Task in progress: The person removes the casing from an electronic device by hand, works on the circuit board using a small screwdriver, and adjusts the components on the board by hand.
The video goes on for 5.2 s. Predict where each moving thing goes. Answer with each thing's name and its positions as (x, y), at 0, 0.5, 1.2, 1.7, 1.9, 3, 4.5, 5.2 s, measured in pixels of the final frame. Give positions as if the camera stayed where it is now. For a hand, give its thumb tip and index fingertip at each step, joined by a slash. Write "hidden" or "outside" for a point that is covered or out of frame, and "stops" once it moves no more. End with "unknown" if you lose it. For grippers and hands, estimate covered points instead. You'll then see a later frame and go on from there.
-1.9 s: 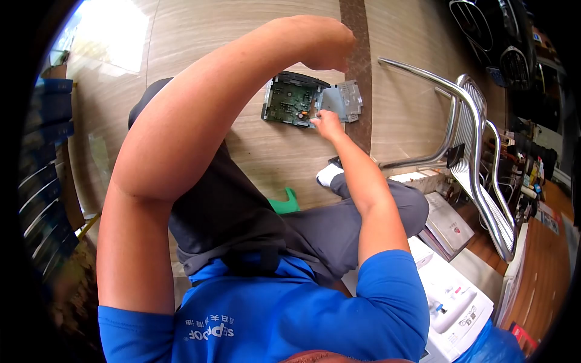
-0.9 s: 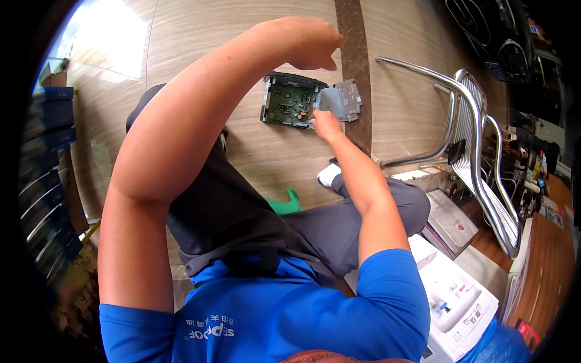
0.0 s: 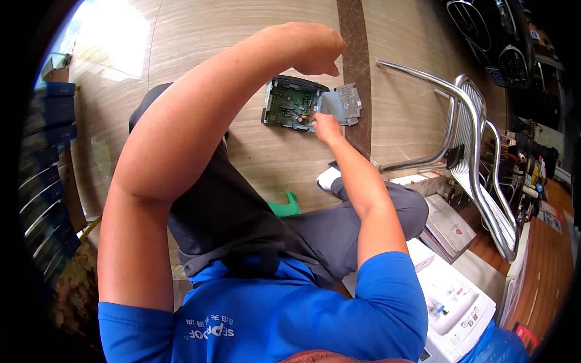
left hand: (332, 72)/(335, 51) (332, 73)/(327, 58) (331, 76)/(336, 56) (330, 77)/(336, 57) (330, 77)/(334, 57) (328, 78)/(333, 58) (327, 82)/(334, 62) (329, 83)/(334, 64)

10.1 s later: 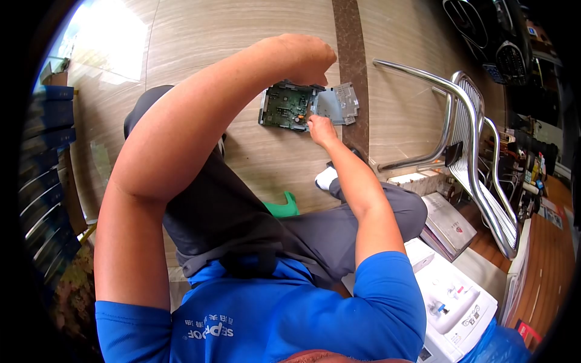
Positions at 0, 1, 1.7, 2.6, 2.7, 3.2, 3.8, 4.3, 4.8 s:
small green-handled screwdriver: (307, 121) (317, 113) (383, 84) (410, 83) (410, 82) (413, 84) (411, 110) (406, 116) (408, 107)
left hand: (317, 83)/(323, 63) (307, 74)/(313, 55) (340, 42)/(339, 49) (363, 54)/(367, 53) (363, 54)/(367, 53) (362, 50)/(357, 54) (359, 55)/(359, 56) (376, 63)/(373, 68) (386, 80)/(384, 79)
right hand: (308, 122)/(310, 121) (327, 111)/(325, 106) (413, 93)/(400, 88) (436, 92)/(421, 86) (435, 93)/(421, 86) (440, 94)/(425, 89) (443, 95)/(418, 96) (434, 90)/(411, 92) (397, 97)/(398, 86)

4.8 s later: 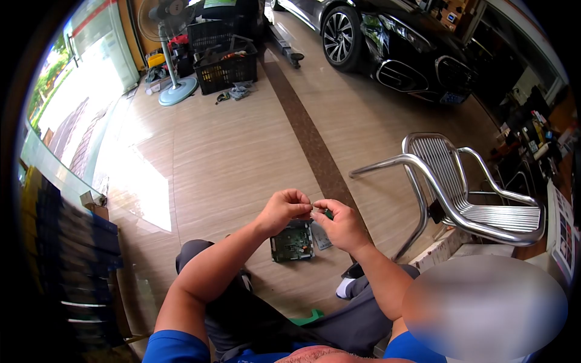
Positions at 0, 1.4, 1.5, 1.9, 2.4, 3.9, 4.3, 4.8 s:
small green-handled screwdriver: (328, 214) (326, 214) (324, 216) (339, 227) hidden (341, 220) (337, 218) (339, 216)
left hand: (309, 204)/(308, 204) (310, 208)/(314, 202) (309, 209)/(315, 204) (303, 204)/(307, 200) (290, 215)/(297, 215) (176, 334)/(174, 330) (167, 317)/(163, 312) (187, 314)/(178, 312)
right hand: (315, 213)/(316, 205) (316, 215)/(318, 212) (315, 217)/(317, 213) (333, 230)/(336, 229) (328, 243)/(330, 242) (330, 220)/(332, 214) stops

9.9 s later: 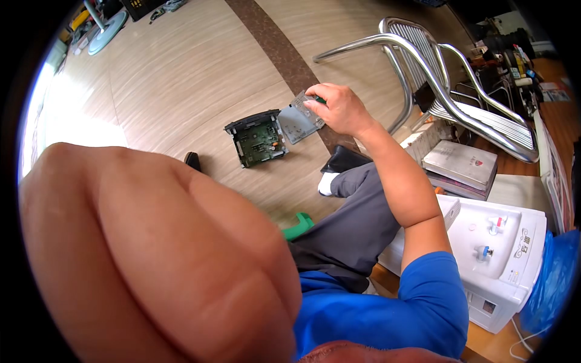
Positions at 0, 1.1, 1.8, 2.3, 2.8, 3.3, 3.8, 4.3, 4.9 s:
small green-handled screwdriver: (320, 101) (321, 100) (316, 101) (314, 102) (283, 126) (266, 140) (258, 135) (256, 135) (253, 136)
left hand: outside (113, 339)/(97, 328) (133, 347)/(114, 266) (175, 295)/(178, 233) (92, 125)/(81, 52) (228, 103)/(224, 80) (218, 105)/(213, 86) (220, 108)/(215, 89) (221, 109)/(217, 89)
right hand: (309, 104)/(310, 95) (308, 105)/(310, 96) (303, 106)/(304, 97) (304, 106)/(305, 99) (282, 124)/(286, 119) (263, 142)/(264, 139) (256, 137)/(259, 132) stops

